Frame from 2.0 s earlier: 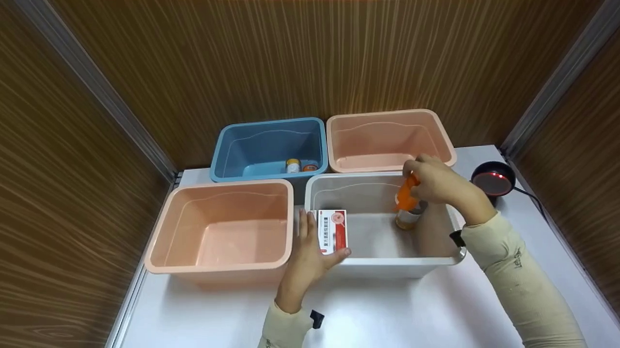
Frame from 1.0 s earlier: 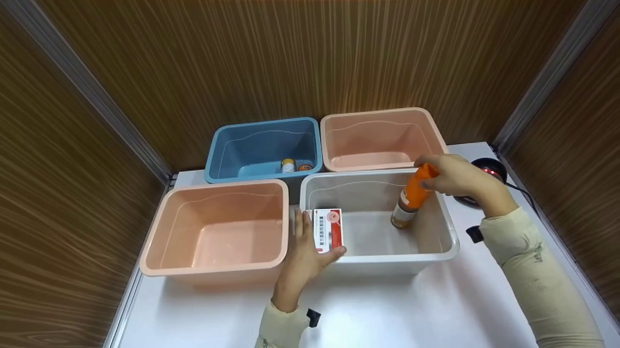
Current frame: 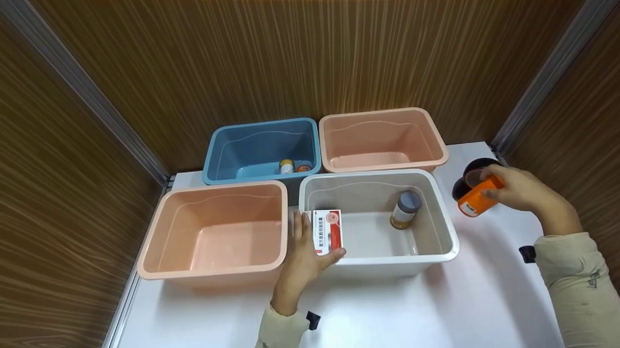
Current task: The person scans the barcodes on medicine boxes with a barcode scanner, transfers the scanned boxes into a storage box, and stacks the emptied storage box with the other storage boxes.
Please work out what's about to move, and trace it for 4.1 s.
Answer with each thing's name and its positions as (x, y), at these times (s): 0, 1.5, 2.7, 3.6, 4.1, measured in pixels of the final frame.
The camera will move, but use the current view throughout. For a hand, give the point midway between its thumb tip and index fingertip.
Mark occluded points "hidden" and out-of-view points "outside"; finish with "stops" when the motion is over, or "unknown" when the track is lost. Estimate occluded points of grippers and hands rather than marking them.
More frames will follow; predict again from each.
orange bottle: (480, 196) (498, 187) (493, 178) (482, 190) (484, 190)
right hand: (485, 184) (505, 170) (503, 161) (489, 176) (483, 174)

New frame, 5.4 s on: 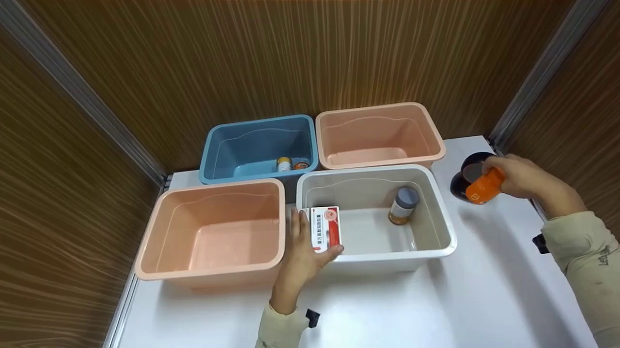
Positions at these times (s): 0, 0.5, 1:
orange bottle: (485, 186) (494, 191) (466, 162)
right hand: (499, 181) (501, 185) (469, 150)

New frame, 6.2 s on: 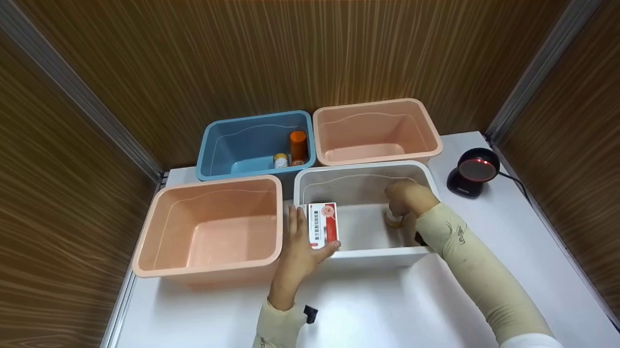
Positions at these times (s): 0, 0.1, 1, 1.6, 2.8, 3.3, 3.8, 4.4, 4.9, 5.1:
amber bottle with grey cap and white label: (393, 215) (391, 214) (393, 174) (453, 165) (473, 195) (483, 198) (476, 198) (481, 199) (479, 191) (480, 191)
right hand: (403, 205) (398, 204) (400, 164) (454, 148) (475, 179) (485, 184) (479, 185) (480, 185) (484, 178) (485, 181)

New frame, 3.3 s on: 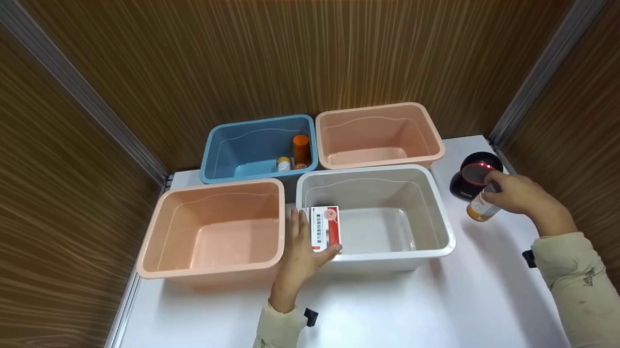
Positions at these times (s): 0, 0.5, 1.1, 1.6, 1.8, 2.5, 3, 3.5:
amber bottle with grey cap and white label: (485, 202) (478, 202) (483, 203) (481, 195) (483, 195) (477, 184) (438, 139) (372, 130)
right hand: (487, 188) (482, 189) (482, 189) (486, 182) (487, 184) (480, 166) (445, 121) (374, 113)

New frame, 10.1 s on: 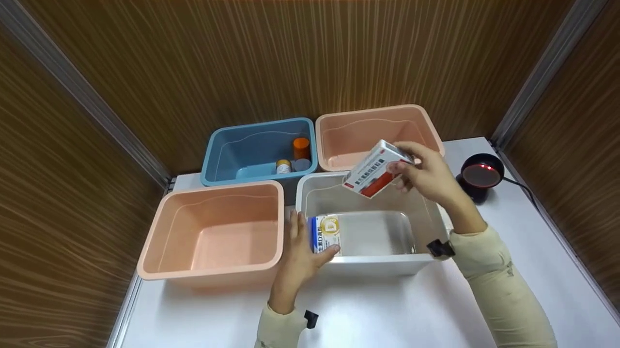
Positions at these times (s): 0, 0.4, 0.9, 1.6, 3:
white and red medicine box: (376, 169) (416, 165) (460, 177) (491, 210) hidden
right hand: (398, 155) (450, 164) (491, 171) (517, 205) unknown

